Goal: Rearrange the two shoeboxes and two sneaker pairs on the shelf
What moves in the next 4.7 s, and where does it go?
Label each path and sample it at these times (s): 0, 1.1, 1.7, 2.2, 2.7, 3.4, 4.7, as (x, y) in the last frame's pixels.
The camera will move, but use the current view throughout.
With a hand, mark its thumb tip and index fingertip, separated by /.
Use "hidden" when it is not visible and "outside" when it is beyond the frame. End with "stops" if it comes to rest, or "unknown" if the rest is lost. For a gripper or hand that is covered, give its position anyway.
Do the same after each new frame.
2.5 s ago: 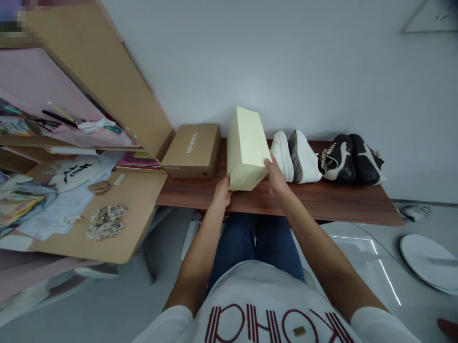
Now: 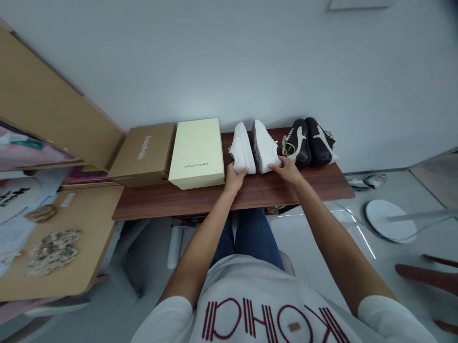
left hand: (247, 169)/(236, 162) (249, 162)/(250, 159) (245, 163)/(247, 158) (271, 159)/(271, 148) (295, 167)/(291, 151) (301, 162)/(300, 158) (305, 160)/(307, 148)

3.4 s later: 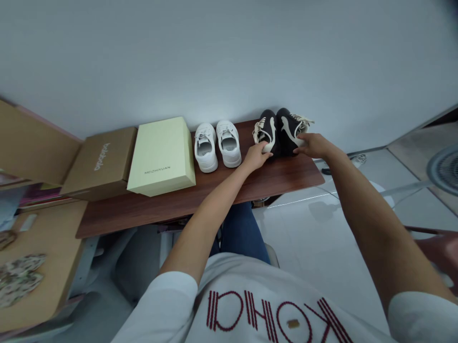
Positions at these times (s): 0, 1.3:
left hand: (271, 155)/(270, 150) (272, 152)/(274, 139)
right hand: (290, 152)/(294, 144) (286, 145)/(286, 137)

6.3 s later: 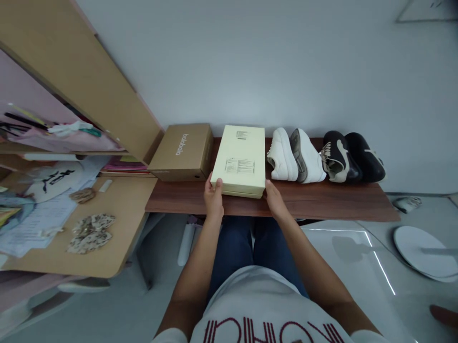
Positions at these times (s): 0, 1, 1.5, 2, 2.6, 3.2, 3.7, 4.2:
brown cardboard shoebox: (182, 151) (175, 151) (167, 150) (182, 148) (177, 154) (181, 152) stops
right hand: (265, 181)/(259, 175) (192, 162)/(208, 152) (199, 163)/(196, 161) (201, 158)/(208, 146) (202, 166)/(209, 164) (202, 161)/(211, 161) (207, 193)/(210, 189) (209, 192)/(210, 185)

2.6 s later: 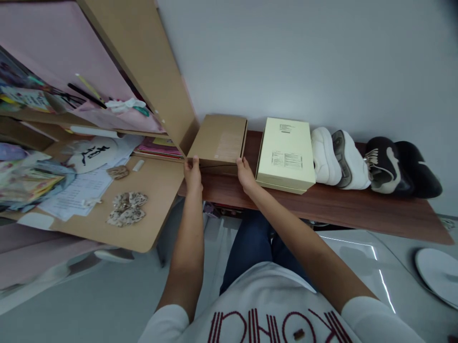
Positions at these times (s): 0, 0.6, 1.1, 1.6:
left hand: (196, 155)/(195, 158) (195, 154)/(192, 155) (198, 181)/(195, 178) (201, 180)/(201, 177)
right hand: (240, 158)/(242, 157) (241, 153)/(244, 154) (244, 186)/(243, 182) (246, 184)/(244, 178)

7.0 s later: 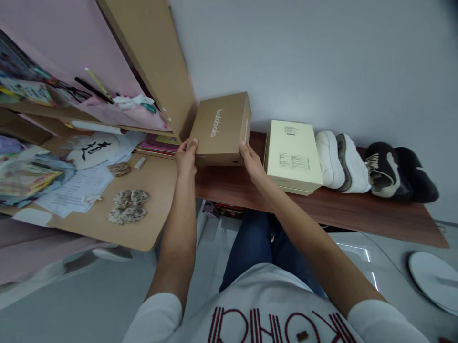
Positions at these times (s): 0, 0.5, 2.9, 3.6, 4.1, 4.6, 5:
pale yellow shoebox: (293, 156) (293, 156) (276, 141) (279, 148) (276, 149) stops
brown cardboard shoebox: (221, 129) (223, 141) stops
left hand: (196, 139)/(192, 139) (203, 143)/(197, 142) (272, 148)/(265, 143) (262, 160)/(251, 154) (260, 164)/(249, 156) (325, 184)/(317, 167) (327, 181)/(314, 171)

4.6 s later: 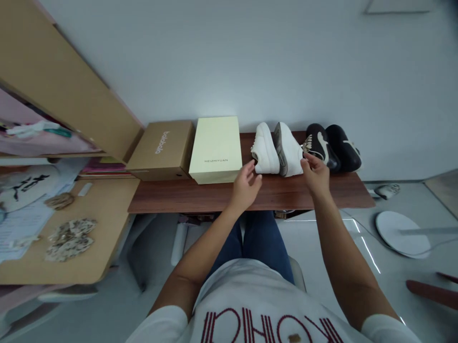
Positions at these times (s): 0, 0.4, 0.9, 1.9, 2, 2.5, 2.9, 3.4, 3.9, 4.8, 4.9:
white sneaker: (288, 151) (289, 150) (291, 144) (278, 146) (279, 144) (279, 149) stops
black sneaker with cream stripe: (320, 146) (320, 146) (320, 146) (320, 146) (320, 146) (321, 144) (319, 142) (310, 144) (313, 141) (312, 145) (312, 145)
black sneaker with cream stripe: (344, 149) (344, 149) (344, 149) (344, 149) (344, 149) (342, 147) (355, 141) (333, 142) (333, 142) (336, 146) (336, 146)
left hand: (258, 175)/(251, 160) (271, 170)/(261, 162) (271, 166)/(272, 157) (272, 159)/(274, 151) (289, 162)/(291, 149) (322, 170)/(316, 160) (329, 165)/(326, 160) (320, 163)/(320, 159) (323, 158)/(324, 155) (249, 224)/(252, 229) (237, 231)/(239, 243)
right hand: (298, 160)/(300, 156) (292, 167)/(294, 166) (290, 162)/(293, 154) (283, 162)/(281, 155) (297, 158)/(295, 152) (344, 164)/(349, 159) (341, 164)/(350, 162) (331, 167)/(333, 159) (331, 165)/(330, 158) (278, 220)/(272, 218) (265, 226)/(260, 225)

